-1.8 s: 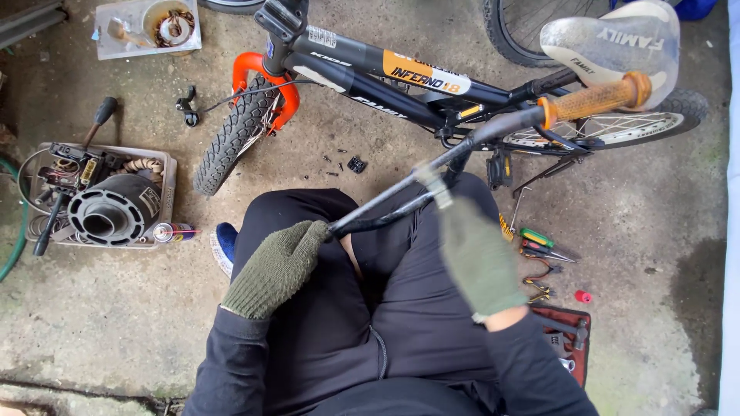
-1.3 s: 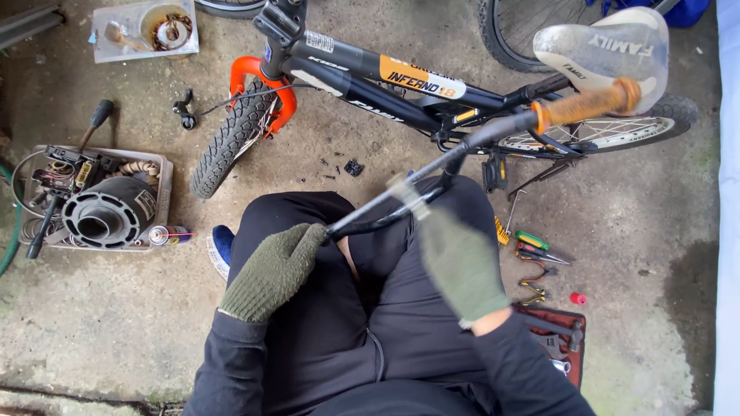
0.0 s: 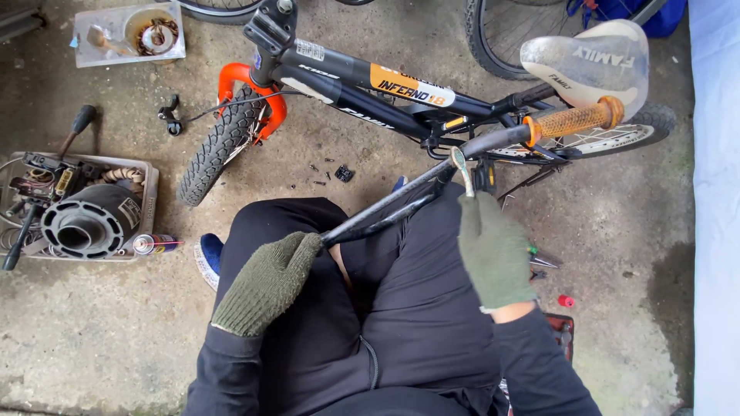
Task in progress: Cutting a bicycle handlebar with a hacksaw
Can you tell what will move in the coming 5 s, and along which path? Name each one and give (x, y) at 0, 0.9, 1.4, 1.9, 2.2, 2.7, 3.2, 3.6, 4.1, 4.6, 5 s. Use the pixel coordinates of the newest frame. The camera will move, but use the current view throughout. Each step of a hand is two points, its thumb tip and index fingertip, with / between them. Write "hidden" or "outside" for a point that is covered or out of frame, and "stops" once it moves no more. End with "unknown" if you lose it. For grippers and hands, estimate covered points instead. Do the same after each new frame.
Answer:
white toothbrush: (466, 177) (347, 249) (345, 251) (375, 224) (421, 187) (403, 205) (386, 224) (386, 230) (416, 211) (431, 199) (423, 201)
left hand: (316, 242)/(314, 243) (299, 254)/(308, 251) (319, 245)/(316, 242) (311, 241)/(313, 244) (317, 237)/(317, 242) (322, 242)/(318, 247) (324, 243)/(317, 244) (328, 245)/(318, 246) (319, 245)/(310, 244) (314, 246)/(313, 246) (323, 249)/(316, 242)
right hand: (458, 208)/(460, 213) (364, 264)/(372, 262) (366, 265)/(372, 270) (385, 247)/(391, 259) (424, 215)/(424, 225) (408, 226)/(417, 236) (400, 241)/(404, 248) (390, 253)/(401, 260) (424, 234)/(425, 227) (424, 227)/(426, 222) (428, 220)/(432, 221)

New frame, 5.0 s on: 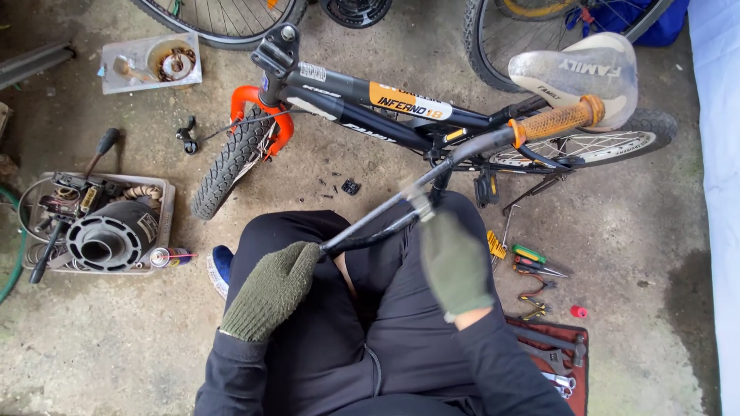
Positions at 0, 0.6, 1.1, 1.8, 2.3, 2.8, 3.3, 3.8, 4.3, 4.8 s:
black bicycle handlebar with orange grips: (384, 207) (381, 205) (375, 201) (383, 201) (382, 201) (386, 212) (376, 216) (388, 233) (384, 238) (383, 239)
white toothbrush: (421, 206) (453, 175) (362, 234) (388, 221) (398, 214) (469, 182) (448, 206) (490, 216) (482, 226) (469, 233)
left hand: (323, 253)/(318, 247) (329, 258)/(320, 255) (326, 263)/(314, 256) (326, 265)/(317, 258) (327, 261)/(316, 257) (323, 261)/(320, 259) (323, 272)/(307, 267) (327, 282)/(313, 266) (321, 278)/(307, 277) (320, 281)/(305, 280)
right hand: (426, 224)/(431, 225) (446, 199)/(452, 206) (361, 274)/(365, 273) (401, 239)/(411, 236) (401, 245)/(411, 248) (465, 214)/(472, 221) (453, 244)/(461, 240) (492, 245)/(501, 238) (481, 252)/(488, 258) (476, 260)/(480, 264)

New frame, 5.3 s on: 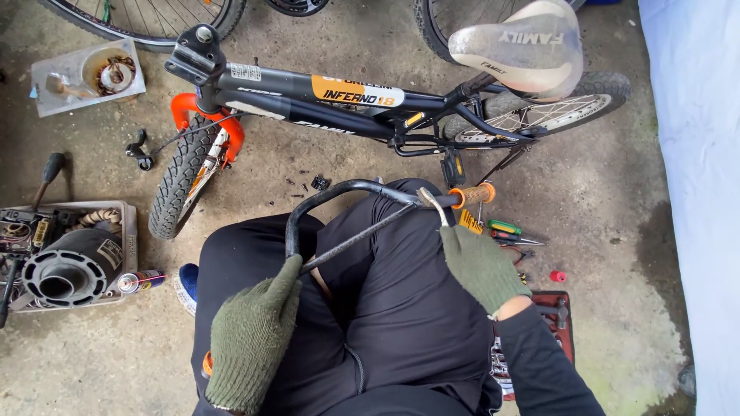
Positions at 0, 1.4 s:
black bicycle handlebar with orange grips: (356, 238) (388, 249)
white toothbrush: (438, 210) (464, 229)
left hand: (297, 291)/(293, 257) (375, 230)/(364, 203)
right hand: (443, 246)/(454, 252) (460, 266)/(467, 257)

